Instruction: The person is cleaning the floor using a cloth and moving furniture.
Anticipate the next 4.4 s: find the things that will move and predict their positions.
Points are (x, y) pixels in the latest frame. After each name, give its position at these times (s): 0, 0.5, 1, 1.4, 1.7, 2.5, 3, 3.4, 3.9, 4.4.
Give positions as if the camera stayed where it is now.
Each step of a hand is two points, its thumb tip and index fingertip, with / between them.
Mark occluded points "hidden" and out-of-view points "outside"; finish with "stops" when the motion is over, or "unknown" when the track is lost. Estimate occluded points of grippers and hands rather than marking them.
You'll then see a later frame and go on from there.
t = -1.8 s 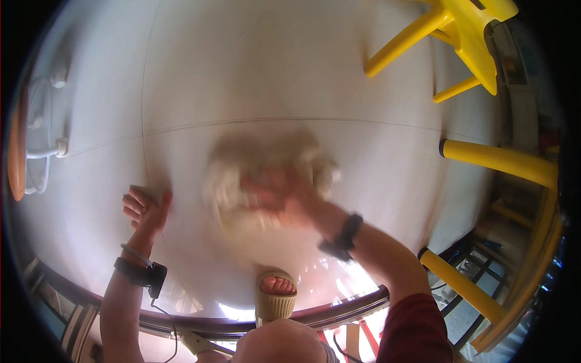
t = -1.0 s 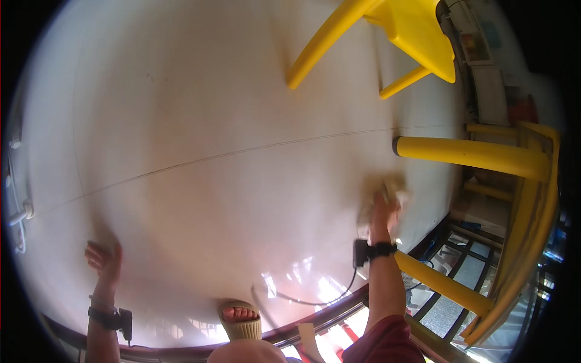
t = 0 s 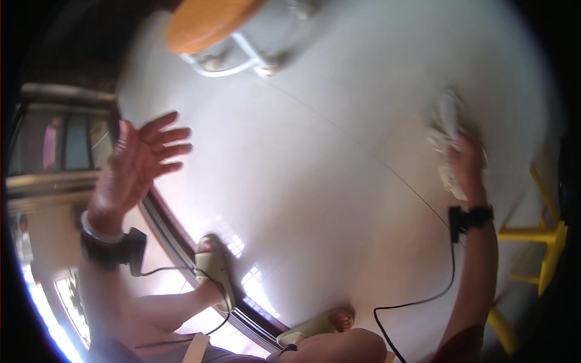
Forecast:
white cleaning cloth: (451, 141) (237, 251) (365, 107) (222, 172) (221, 163) (141, 179) (239, 108) (143, 135) (178, 104) (295, 135)
round orange rolling stool: (218, 25) (218, 25) (218, 25) (218, 25) (218, 25) (218, 25) (216, 15) (226, 1) (229, 6) (174, 4)
left hand: (118, 119)/(174, 119) (54, 176)/(68, 158) (92, 133)/(103, 124) (108, 138)/(116, 136) (136, 143)/(147, 149) (152, 172)/(140, 178) (250, 108)/(243, 89) (145, 142)/(139, 141) (196, 109)/(181, 99) (305, 152)/(307, 136)
right hand: (450, 150)/(453, 133) (234, 275)/(226, 267) (357, 109)/(367, 92) (231, 200)/(214, 176) (225, 181)/(217, 157) (232, 120)/(244, 99) outside outside outside outside

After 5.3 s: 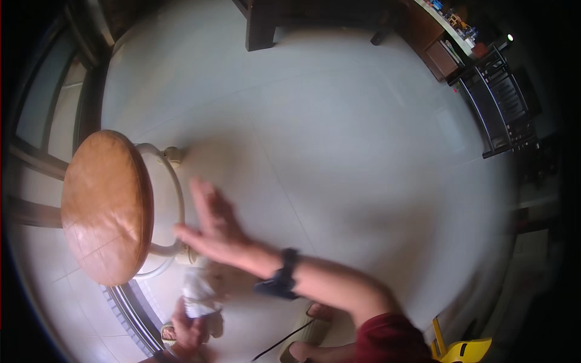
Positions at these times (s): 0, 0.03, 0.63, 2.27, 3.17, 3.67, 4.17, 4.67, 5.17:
white cleaning cloth: (202, 295) (197, 294) (269, 158) hidden (125, 119) (286, 106) (134, 81) (103, 98) (213, 77)
left hand: (213, 314)/(206, 295) (210, 311)/(195, 291) (284, 169)/(260, 158) unknown
right hand: (180, 227)/(199, 178) (210, 217)/(228, 175) (371, 212)/(396, 201) (390, 177)/(395, 166) (330, 184)/(353, 176) (339, 187)/(355, 178) (274, 120)/(290, 101) (259, 126)/(285, 105) (259, 125)/(285, 105)

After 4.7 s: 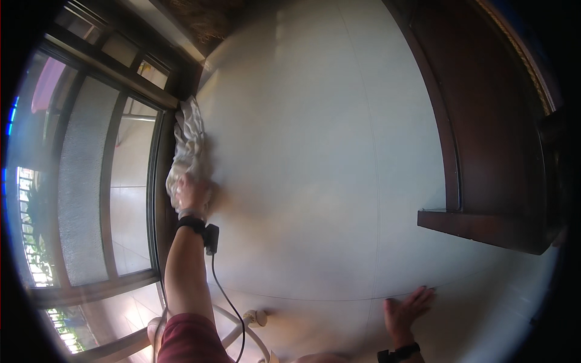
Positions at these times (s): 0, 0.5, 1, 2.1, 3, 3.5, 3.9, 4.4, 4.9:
white cleaning cloth: (188, 159) (365, 224) (388, 283) (381, 274) (363, 176) (409, 279) (406, 278) (445, 327) (437, 344)
left hand: (202, 184)/(190, 172) (343, 245)/(352, 236) (379, 301)/(395, 281) (389, 278)/(387, 242) (309, 256)/(267, 236) unknown
right hand: (384, 301)/(423, 287) (385, 298)/(424, 283) (423, 277)/(394, 257) (407, 297)/(409, 242) (353, 195)/(357, 176) (387, 299)/(396, 285) (386, 294)/(395, 283) (435, 333)/(450, 325) (444, 351)/(432, 338)

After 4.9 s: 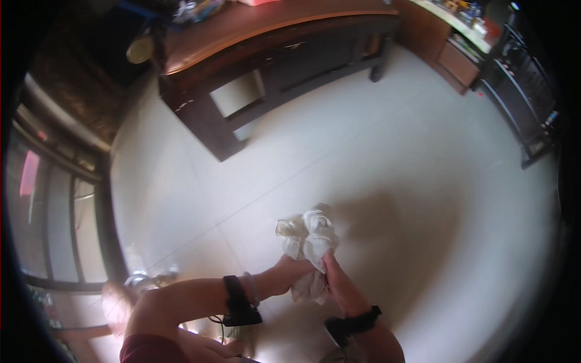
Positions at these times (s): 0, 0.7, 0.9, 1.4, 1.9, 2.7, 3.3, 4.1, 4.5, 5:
white cleaning cloth: (309, 245) (219, 214) (308, 208) (262, 138) (334, 154) (213, 241) (396, 239) (406, 246) (481, 255) (402, 319)
left hand: (320, 263)/(318, 251) (241, 226)/(213, 209) (320, 231)/(312, 198) (273, 145)/(253, 125) (342, 183)/(350, 152) (227, 255)/(201, 236) (395, 251)/(396, 232) (292, 264)/(287, 248) (301, 229)/(300, 210) (361, 227)/(349, 202)
right hand: (321, 247)/(303, 245) (369, 254)/(387, 240) (368, 255)/(386, 240) (367, 255)/(386, 242) (367, 258)/(387, 244) (365, 252)/(384, 236) (411, 242)/(422, 225) (404, 264)/(413, 250) (479, 266)/(484, 246) (392, 334)/(404, 316)

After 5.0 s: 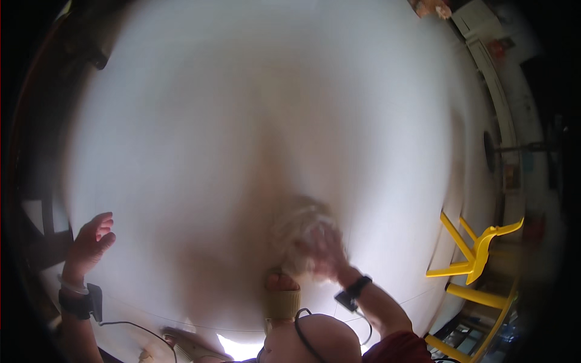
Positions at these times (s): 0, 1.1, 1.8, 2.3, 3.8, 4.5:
white cleaning cloth: (304, 240) (368, 197) (359, 322) (395, 172) (433, 173) (427, 268)
small yellow plastic chair: (478, 254) (478, 254) (478, 254) (478, 254) (478, 254) (484, 272)
left hand: (116, 239)/(109, 216) (298, 178)/(284, 138) (314, 182)/(288, 146) (313, 178)/(284, 166) (266, 176)/(250, 141) (260, 168)/(257, 129)
right hand: (311, 260)/(299, 239) (364, 219)/(369, 197) (373, 321)/(372, 325) (384, 174)/(399, 171) (434, 185)/(448, 175) (440, 274)/(442, 275)

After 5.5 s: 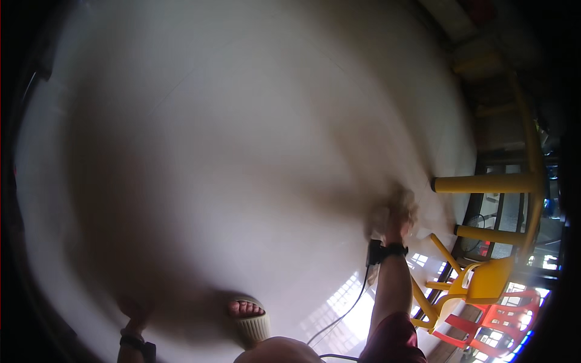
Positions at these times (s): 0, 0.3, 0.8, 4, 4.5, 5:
white cleaning cloth: (393, 213) (281, 136) (383, 215) hidden hidden hidden
left hand: (154, 310)/(132, 300) (156, 306)/(127, 297) (166, 305)/(135, 297) unknown
right hand: (389, 204)/(404, 200) (264, 125)/(275, 106) (382, 220)/(391, 209) unknown

